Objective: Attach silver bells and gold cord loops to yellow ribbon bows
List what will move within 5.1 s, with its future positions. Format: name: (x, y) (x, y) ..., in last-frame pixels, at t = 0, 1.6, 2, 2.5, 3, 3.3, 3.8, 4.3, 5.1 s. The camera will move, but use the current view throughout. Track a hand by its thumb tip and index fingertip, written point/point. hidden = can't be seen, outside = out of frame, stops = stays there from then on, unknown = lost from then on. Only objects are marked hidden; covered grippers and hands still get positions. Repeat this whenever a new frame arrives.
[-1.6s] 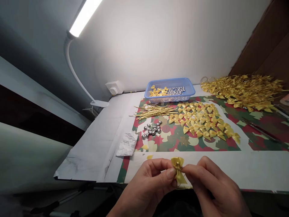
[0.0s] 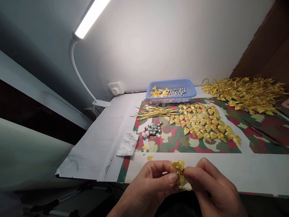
yellow ribbon bow with bell and gold loop: (179, 172) (161, 153) (172, 167) (168, 162) (171, 162) (171, 165) (172, 174) (174, 170) (170, 178)
left hand: (179, 176)/(177, 174) (159, 156)/(160, 161) (171, 172)/(166, 174) (169, 168)/(168, 172) (167, 169)/(171, 174) (167, 168)/(167, 166) (168, 169)/(170, 167) (171, 172)/(171, 173) (168, 170)/(173, 179)

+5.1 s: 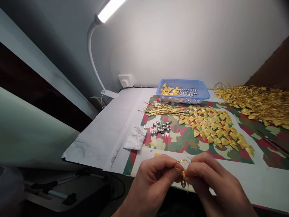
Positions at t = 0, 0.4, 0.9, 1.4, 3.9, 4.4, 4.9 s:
yellow ribbon bow with bell and gold loop: (184, 176) (183, 172) (185, 179) (182, 170) (174, 157) (195, 172) (194, 175)
left hand: (183, 169)/(188, 178) (180, 164)/(184, 171) (180, 168)/(184, 180) (182, 173)/(184, 175) (167, 165)/(179, 167) (194, 179)/(191, 173) (198, 181)/(196, 179)
right hand: (191, 174)/(189, 182) (192, 173)/(189, 174) (189, 174)/(194, 188) (186, 169)/(190, 182) unknown

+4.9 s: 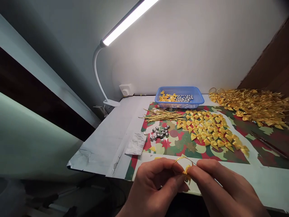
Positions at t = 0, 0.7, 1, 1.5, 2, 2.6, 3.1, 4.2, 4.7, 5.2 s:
yellow ribbon bow with bell and gold loop: (187, 172) (189, 173) (188, 175) (185, 170) (183, 170) (183, 169) (185, 171) (185, 179) (186, 180) (186, 183)
sewing needle with yellow thread: hidden hidden hidden (194, 159) (196, 161) (199, 164) hidden hidden (187, 163) (191, 170)
left hand: (190, 177)/(188, 175) (183, 178)/(190, 181) (182, 178)/(191, 185) (176, 176)/(186, 180) (174, 184)/(183, 182) (182, 173)/(178, 175) (183, 174)/(183, 177) (182, 177)/(187, 184) (184, 181)/(187, 182) (185, 183)/(186, 187)

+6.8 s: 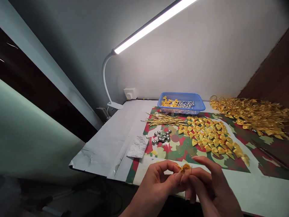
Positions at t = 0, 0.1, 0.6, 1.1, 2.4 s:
left hand: (188, 171)/(186, 178) (185, 170)/(184, 179) (182, 167)/(180, 178) (182, 171)/(185, 177) (181, 168)/(177, 175)
right hand: (195, 175)/(191, 163) (191, 171)/(188, 170) (190, 174)/(181, 172) (184, 173)/(177, 170) (245, 148)/(252, 145)

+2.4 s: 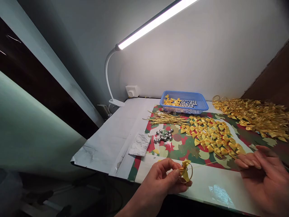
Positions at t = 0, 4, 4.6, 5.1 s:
yellow ribbon bow with bell and gold loop: (186, 170) (227, 164) (223, 163) (219, 159)
dark thread snips: (256, 149) hidden (275, 161) (275, 149)
left hand: (185, 167)/(180, 174) (227, 170)/(230, 162) (227, 167)/(220, 154) (224, 164)/(224, 158)

